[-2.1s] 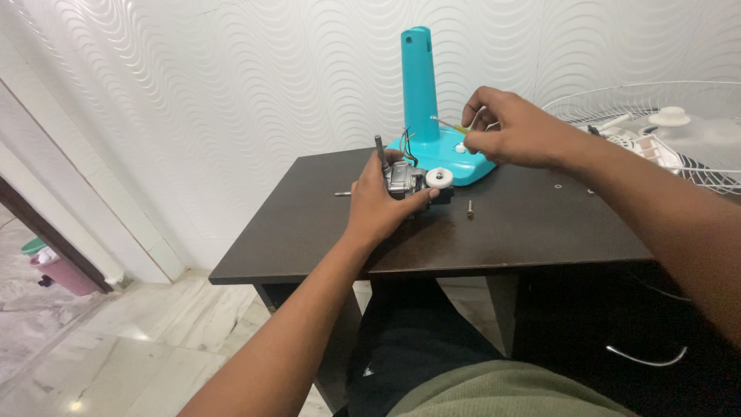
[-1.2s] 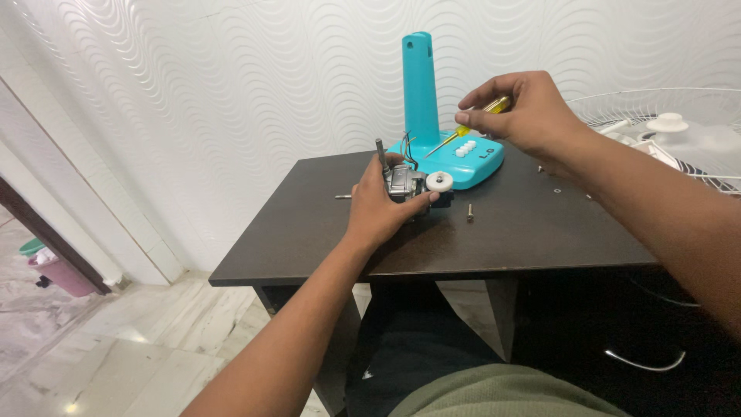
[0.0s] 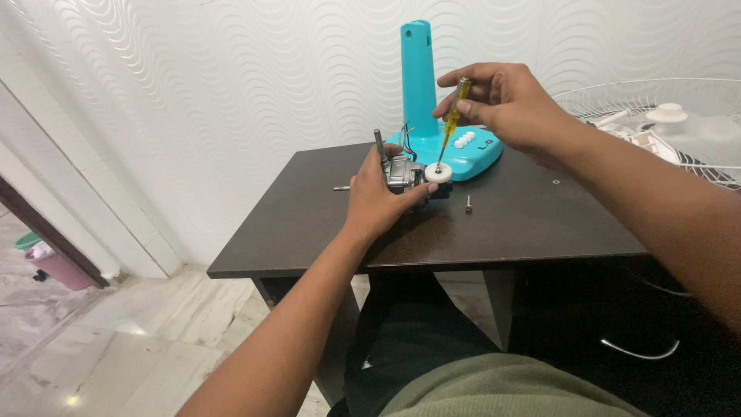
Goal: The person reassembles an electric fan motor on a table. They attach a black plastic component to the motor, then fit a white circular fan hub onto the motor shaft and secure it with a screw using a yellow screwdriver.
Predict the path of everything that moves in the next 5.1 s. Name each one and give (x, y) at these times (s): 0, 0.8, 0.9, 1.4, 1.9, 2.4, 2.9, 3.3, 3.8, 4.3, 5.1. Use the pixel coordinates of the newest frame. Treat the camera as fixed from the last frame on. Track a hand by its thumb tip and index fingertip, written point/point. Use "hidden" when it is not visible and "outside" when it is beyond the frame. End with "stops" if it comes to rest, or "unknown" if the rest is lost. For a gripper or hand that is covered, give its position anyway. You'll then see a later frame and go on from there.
yellow screwdriver: (453, 119) (453, 119) (453, 119) (440, 122) (436, 122) stops
right hand: (460, 106)/(439, 84) (460, 107)/(438, 86) (459, 107)/(437, 83) (439, 92)/(426, 80) (436, 90)/(429, 85) (433, 91)/(430, 85) (429, 99)/(430, 88) (428, 94)/(424, 84) (423, 105)/(423, 91) (429, 103)/(436, 93) (432, 95)/(415, 78)

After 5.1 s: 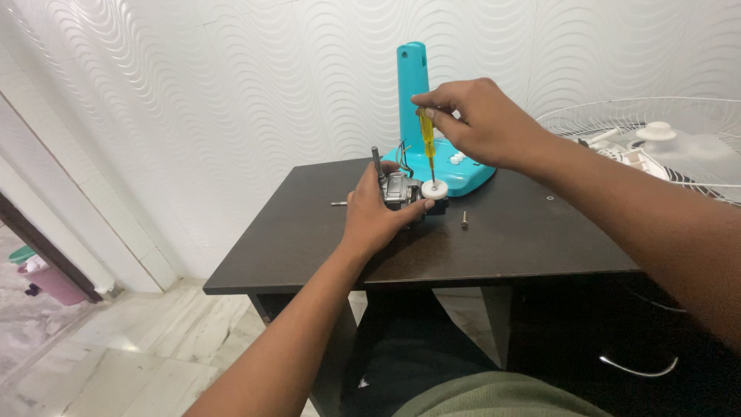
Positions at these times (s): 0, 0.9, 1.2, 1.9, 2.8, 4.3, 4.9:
yellow screwdriver: (428, 141) (433, 143) (453, 161) (435, 140) (428, 142) (431, 150) (446, 156)
right hand: (427, 115)/(411, 98) (428, 123)/(432, 112) (428, 135)/(423, 135) (432, 136)/(408, 112) (417, 145)/(415, 109) (423, 138)/(426, 120) (450, 159)/(449, 150)

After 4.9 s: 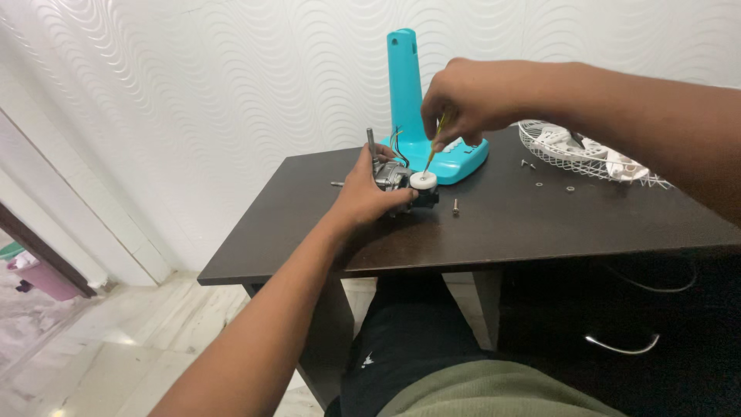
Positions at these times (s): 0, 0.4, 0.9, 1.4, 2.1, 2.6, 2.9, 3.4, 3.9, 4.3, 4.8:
metal fan motor with black gearbox and white wheel: (396, 180) (399, 191) (384, 198) (390, 190) (387, 191) (387, 192) (388, 193) (388, 191) (390, 190) (394, 190) (381, 193)
yellow screwdriver: (438, 141) (436, 170) (438, 187) (443, 197) (412, 205) (407, 209) (408, 210) (413, 207) (416, 208) (423, 208) (525, 191)
left hand: (414, 196)/(389, 154) (397, 211)/(413, 166) (376, 202)/(423, 174) (380, 183)/(433, 164) (385, 167)/(390, 157) (386, 169)/(389, 160) (384, 169)/(387, 159) (382, 169)/(382, 161) (384, 169)/(381, 159) (389, 167)/(384, 157) (377, 170)/(370, 164)
right hand: (441, 144)/(441, 135) (439, 186)/(429, 181) (428, 203)/(424, 196) (429, 207)/(423, 198) (413, 216)/(410, 204) (413, 222)/(407, 208) (409, 219)/(402, 209) (410, 209)/(408, 207) (413, 201)/(418, 219) (424, 202)/(425, 221) (523, 198)/(517, 181)

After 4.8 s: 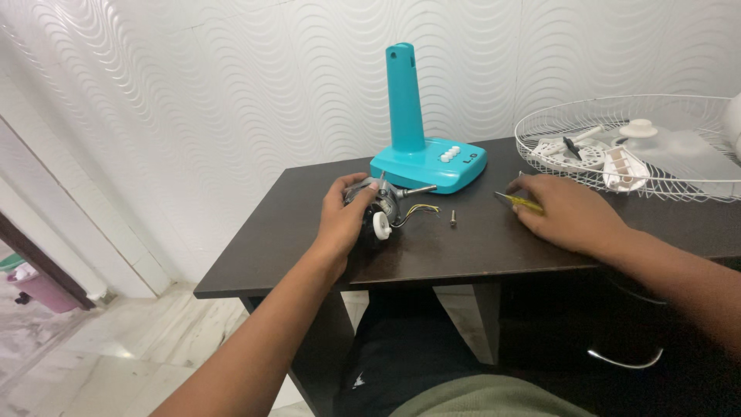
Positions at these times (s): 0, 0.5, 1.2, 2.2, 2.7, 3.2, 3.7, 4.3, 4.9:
metal fan motor with black gearbox and white wheel: (377, 207) (384, 211) (390, 210) (389, 213) (389, 218) (375, 212) (370, 209) (359, 183) (378, 191)
black plastic cover with white knob shaft: (572, 147) (572, 147) (572, 147) (571, 145) (571, 145) (552, 118) (469, 195) (468, 187) (472, 188)
left hand: (373, 185)/(366, 178) (389, 192)/(375, 183) (414, 227)/(401, 186) (368, 204)/(394, 169) (359, 245)/(416, 195) (382, 243)/(352, 204) (369, 239)/(363, 192) (376, 188)/(366, 173) (397, 205)/(370, 168)
right hand: (519, 211)/(513, 193) (513, 214)/(508, 203) (511, 213)/(512, 199) (564, 143)/(572, 116) (571, 148)/(582, 129) (560, 125)/(563, 99) (476, 205)/(467, 176) (472, 200)/(464, 149) (472, 210)/(468, 142)

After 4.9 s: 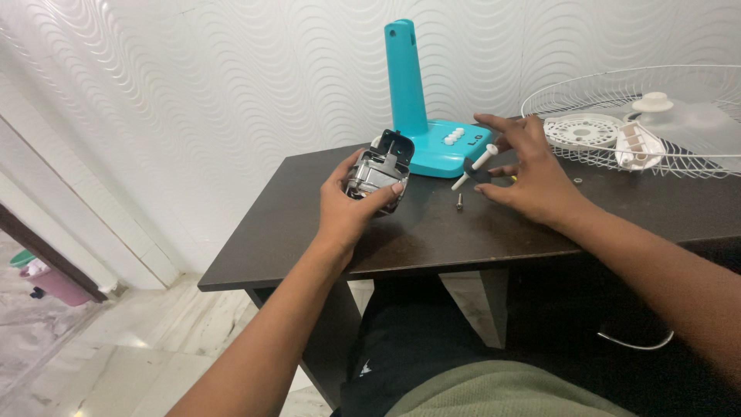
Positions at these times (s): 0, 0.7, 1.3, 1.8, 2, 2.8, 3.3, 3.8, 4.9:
black plastic cover with white knob shaft: (475, 168) (467, 137) (424, 140) (412, 147) (412, 155) (418, 151) (413, 148) stops
right hand: (476, 192)/(471, 121) (465, 166)/(465, 118) (423, 164)/(415, 127) (423, 165)/(398, 131) (425, 165)/(398, 137) (434, 149)/(432, 132) (425, 139)/(426, 132) (426, 135)/(423, 131) (425, 162)/(428, 161)

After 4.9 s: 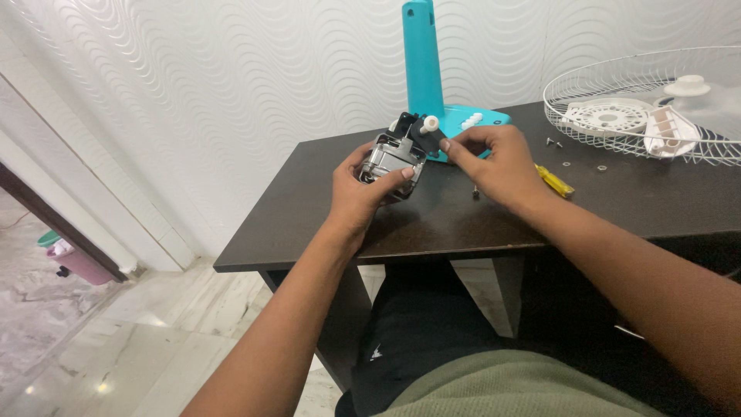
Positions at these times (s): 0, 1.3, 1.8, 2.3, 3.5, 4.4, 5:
metal fan motor with black gearbox and white wheel: (393, 160) (399, 165) (393, 162) (401, 167) (387, 173) (377, 170) (364, 179)
black plastic cover with white knob shaft: (426, 133) (437, 146) (430, 131) (439, 139) (457, 147) (455, 139) (455, 141)
left hand: (410, 174)/(390, 144) (417, 183)/(393, 149) (411, 176)/(393, 141) (417, 186)/(399, 146) (407, 195)/(381, 155) (396, 194)/(362, 158) (481, 161)/(443, 128)
right hand: (443, 149)/(446, 148) (443, 146)/(438, 131) (449, 122)/(440, 119) (435, 116)/(438, 102) (459, 132)/(460, 137) (468, 130)/(461, 132) (471, 132)/(465, 124)

